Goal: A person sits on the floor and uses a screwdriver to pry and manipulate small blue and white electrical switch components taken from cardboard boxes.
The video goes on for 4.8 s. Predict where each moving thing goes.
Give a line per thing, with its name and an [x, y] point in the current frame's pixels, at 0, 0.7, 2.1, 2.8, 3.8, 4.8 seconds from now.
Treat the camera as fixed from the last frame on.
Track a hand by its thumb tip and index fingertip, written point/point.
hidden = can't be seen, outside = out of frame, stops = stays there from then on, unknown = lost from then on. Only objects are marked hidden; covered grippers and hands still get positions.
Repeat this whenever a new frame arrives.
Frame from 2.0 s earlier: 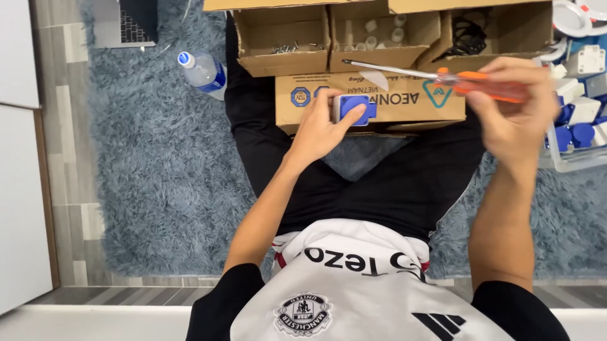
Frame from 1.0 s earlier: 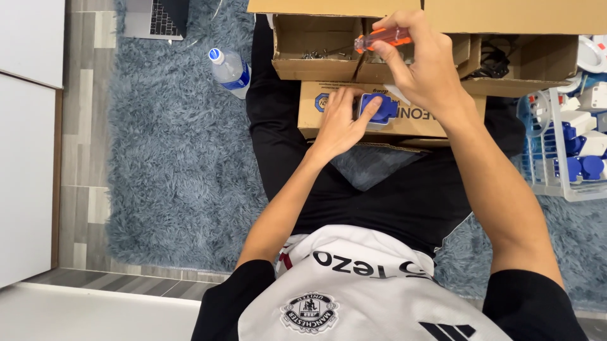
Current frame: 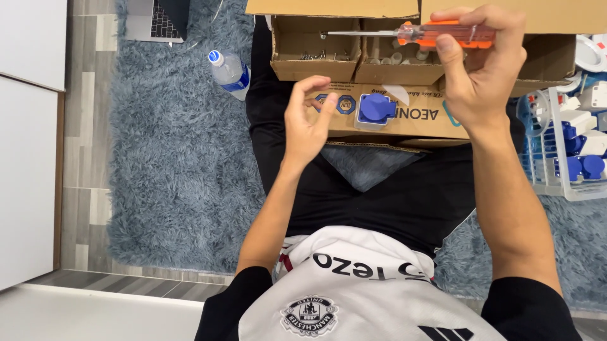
orange-handled screwdriver: [414, 34] [455, 63] [434, 198] [515, 200] [461, 227] [461, 227]
small metal screw: [323, 35] [319, 68] hidden hidden hidden hidden
left hand: [334, 96]/[327, 81] [326, 74]/[328, 59] [355, 184]/[370, 179] [262, 198]/[255, 183] [269, 212]/[268, 200] [261, 205]/[260, 195]
right hand: [446, 32]/[469, 21] [515, 58]/[541, 47] [422, 212]/[425, 187] [508, 204]/[513, 195] [438, 246]/[442, 219] [447, 226]/[460, 216]

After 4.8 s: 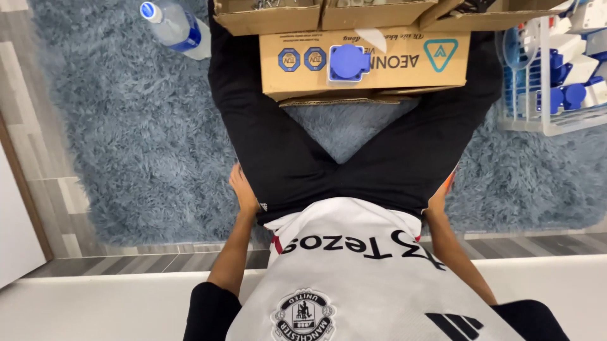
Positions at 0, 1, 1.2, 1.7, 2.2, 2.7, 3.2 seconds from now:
orange-handled screwdriver: [452, 174] [453, 179] [452, 177] [453, 178] [482, 179] [538, 160] [572, 89]
left hand: [244, 173]/[242, 163] [271, 90]/[263, 76] [290, 83]/[288, 70] [352, 85]/[338, 48] [357, 92]/[358, 46] [351, 90]/[356, 53] [353, 92]/[352, 50]
right hand: [435, 172]/[449, 160] [456, 177]/[459, 178] [442, 182]/[454, 178] [438, 182]/[446, 185] [475, 184]/[474, 182] [530, 175]/[529, 160] outside

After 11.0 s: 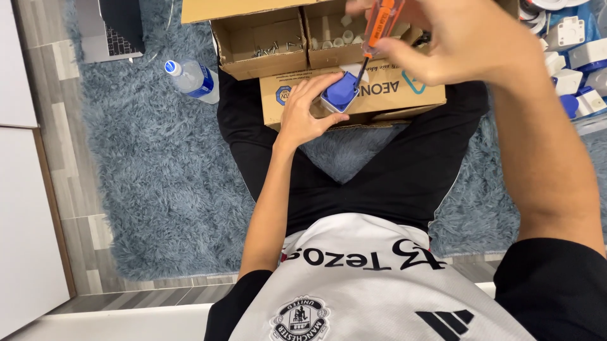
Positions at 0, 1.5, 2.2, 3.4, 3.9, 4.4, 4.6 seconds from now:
orange-handled screwdriver: [371, 45] [301, 33] [336, 17] [408, 75] [417, 76] stops
small metal screw: hidden hidden [247, 28] [286, 75] [281, 86] [285, 88] [286, 89]
left hand: [351, 118]/[341, 75] [352, 116]/[341, 74] [351, 116]/[339, 72] [291, 80]/[289, 74] [288, 92]/[279, 88] stops
right hand: [384, 43]/[357, 24] [310, 38]/[312, 14] [369, 16]/outside [464, 78]/[493, 59] [490, 75]/[509, 62] [489, 74]/[511, 60] [489, 69]/[510, 58]

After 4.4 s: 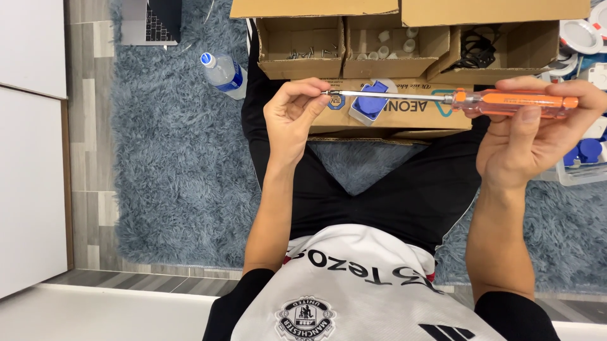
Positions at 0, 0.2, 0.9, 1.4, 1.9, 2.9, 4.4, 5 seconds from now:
orange-handled screwdriver: [460, 99] [461, 98] [479, 113] [480, 88] [452, 75] [441, 76] [446, 71] [443, 77]
small metal screw: [325, 93] [326, 94] [384, 155] [406, 123] [397, 112] hidden hidden hidden
left hand: [328, 99]/[320, 94] [328, 100]/[319, 94] [365, 114]/[372, 97] [366, 124]/[380, 92] [379, 130]/[377, 92] stops
right hand: [531, 105]/[554, 95] [532, 101]/[553, 92] [527, 89]/[575, 49] [517, 69]/[561, 33] [475, 57]/[513, 24] [406, 80]/[472, 31] [395, 82]/[441, 26] [433, 85]/[448, 31]

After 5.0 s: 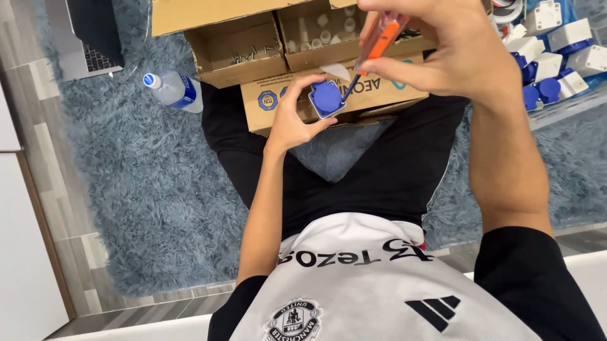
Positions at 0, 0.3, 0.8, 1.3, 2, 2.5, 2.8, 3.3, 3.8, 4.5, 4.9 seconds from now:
right hand: [364, 67]/[360, 10] [348, 56]/[366, 5] [381, 59]/[361, 24] [348, 70]/[368, 11] [377, 61]/[360, 4] [343, 75]/[360, 11] [330, 79]/[367, 11] [360, 72]/[353, 12] [329, 73]/[365, 17] [360, 74]/[352, 5] [337, 62]/[353, 8]

